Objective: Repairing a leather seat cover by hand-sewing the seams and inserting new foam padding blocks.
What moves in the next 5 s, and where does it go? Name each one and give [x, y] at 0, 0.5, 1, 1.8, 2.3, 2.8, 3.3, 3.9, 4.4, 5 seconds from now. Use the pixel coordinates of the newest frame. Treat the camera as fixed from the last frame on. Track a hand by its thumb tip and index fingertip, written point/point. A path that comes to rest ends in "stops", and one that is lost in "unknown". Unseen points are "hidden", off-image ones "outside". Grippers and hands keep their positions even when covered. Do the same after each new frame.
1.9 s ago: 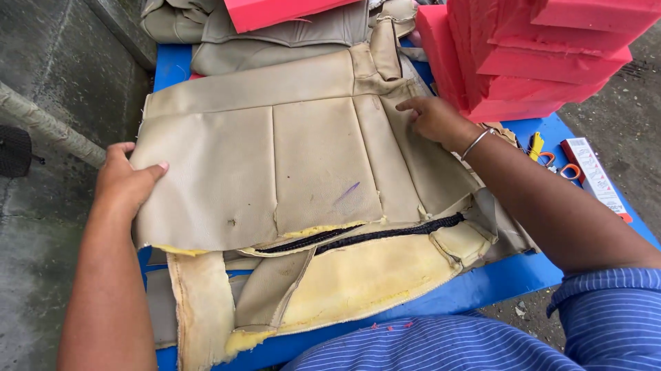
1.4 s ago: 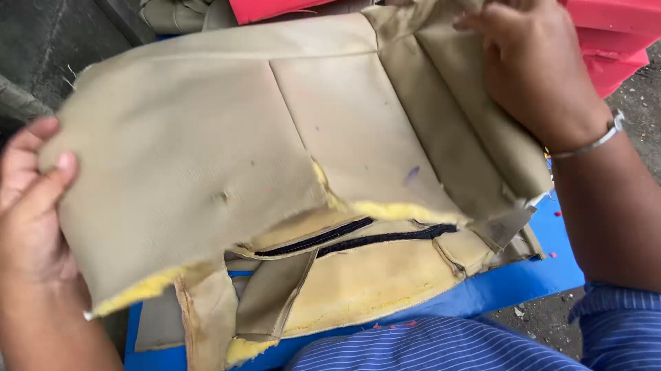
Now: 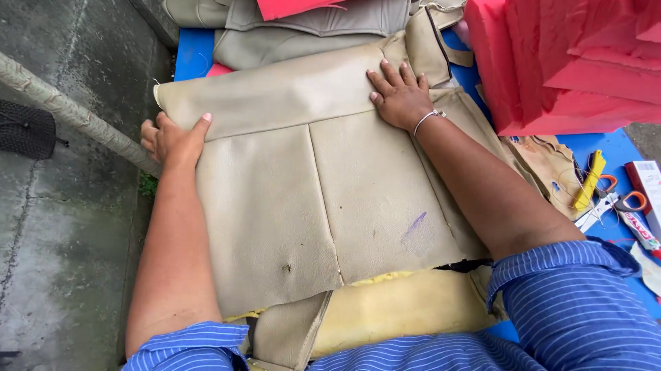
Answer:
beige leather seat cover panel: [318, 173] [312, 159] [323, 132] [326, 144] [321, 149] [321, 128] [321, 105] [321, 105] [323, 97] [318, 84]
yellow foam-backed cover piece with black strip: [393, 307] [393, 307] [393, 307] [393, 307] [393, 307] [393, 307] [395, 277] [398, 325] [395, 308] [391, 298]
left hand: [208, 116]/[165, 117] [170, 73]/[124, 45] [248, 88]/[200, 75] [208, 131]/[193, 109] [161, 105]/[61, 45] [258, 64]/outside [337, 294]/[327, 220] [318, 262]/[324, 233] [303, 137]/[308, 136] [300, 112]/[312, 105]
right hand: [372, 93]/[369, 72] [380, 57]/[377, 6] [353, 81]/[366, 41] [360, 39]/[352, 13] [349, 63]/[356, 42] unknown

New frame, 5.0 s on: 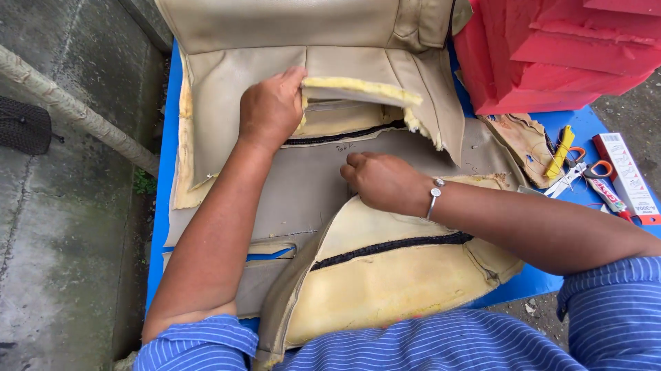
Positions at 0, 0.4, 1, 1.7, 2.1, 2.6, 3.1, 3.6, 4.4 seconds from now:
beige leather seat cover panel: [310, 70] [321, 48] [319, 131] [320, 127] [321, 136] [321, 128] stops
yellow foam-backed cover piece with black strip: [382, 268] [384, 275] [399, 273] [399, 267] stops
left hand: [293, 92]/[304, 86] [281, 41]/[287, 35] [261, 125]/[248, 110] [206, 97]/[200, 96] [204, 103]/[200, 100] [199, 93]/[190, 91] [264, 96]/[243, 83] [268, 104]/[246, 88] [315, 114]/[295, 101]
right hand: [361, 181]/[353, 177] [340, 132]/[339, 131] [372, 224]/[377, 219] [357, 50]/[358, 46] [357, 47]/[350, 36] [355, 31]/[355, 28] [328, 74]/[336, 49] [367, 101]/[372, 82] [376, 128]/[376, 104]

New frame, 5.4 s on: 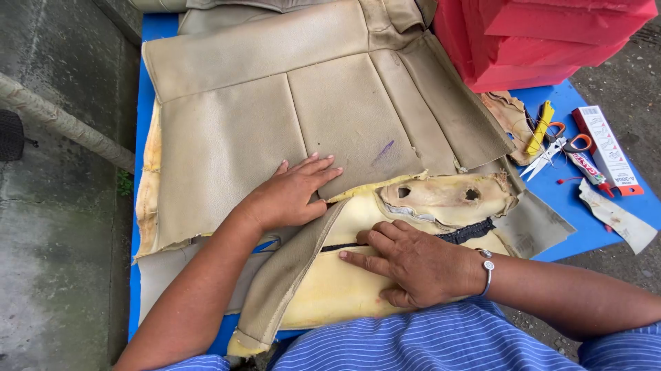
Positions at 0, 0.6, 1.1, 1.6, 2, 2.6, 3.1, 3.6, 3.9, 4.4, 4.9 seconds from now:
beige leather seat cover panel: [297, 115] [298, 113] [299, 88] [311, 82] [306, 88] [299, 115] stops
yellow foam-backed cover piece with black strip: [372, 258] [375, 264] [340, 207] [342, 202] [340, 192] [352, 205] [347, 221] [358, 218] [366, 220] [363, 220] [349, 229]
left hand: [320, 210]/[342, 171] [323, 163]/[322, 168] [304, 110]/[292, 103] [308, 109]/[296, 102] [315, 115]/[306, 108] [329, 190]/[325, 174] [325, 191]/[344, 163] [323, 195]/[342, 165] [324, 189]/[341, 163] [265, 252]/[247, 198] [238, 264]/[237, 242]
right hand: [382, 298]/[341, 255] [362, 285]/[345, 245] [330, 208]/[310, 175] [256, 224]/[247, 173] [254, 226]/[239, 193] [323, 273]/[301, 227] [384, 236]/[368, 222] [446, 231]/[421, 203] [474, 212]/[448, 182] [473, 225]/[450, 190] [311, 209]/[282, 190]

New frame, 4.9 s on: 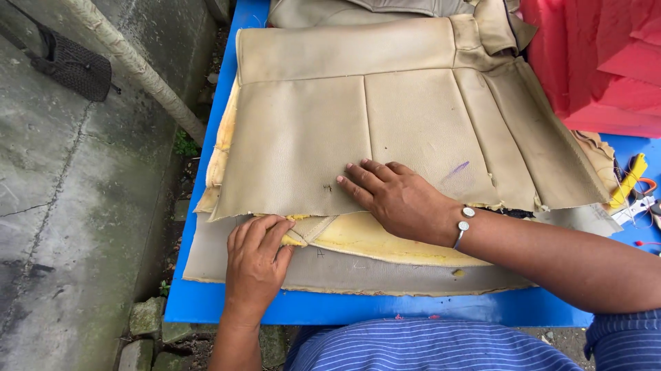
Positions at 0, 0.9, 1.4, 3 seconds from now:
left hand: [285, 242]/[291, 221] [266, 208]/[265, 221] [343, 120]/[335, 103] [368, 116]/[358, 87]
right hand: [366, 206]/[343, 181] [344, 220]/[322, 192] [354, 235]/[329, 197] unknown

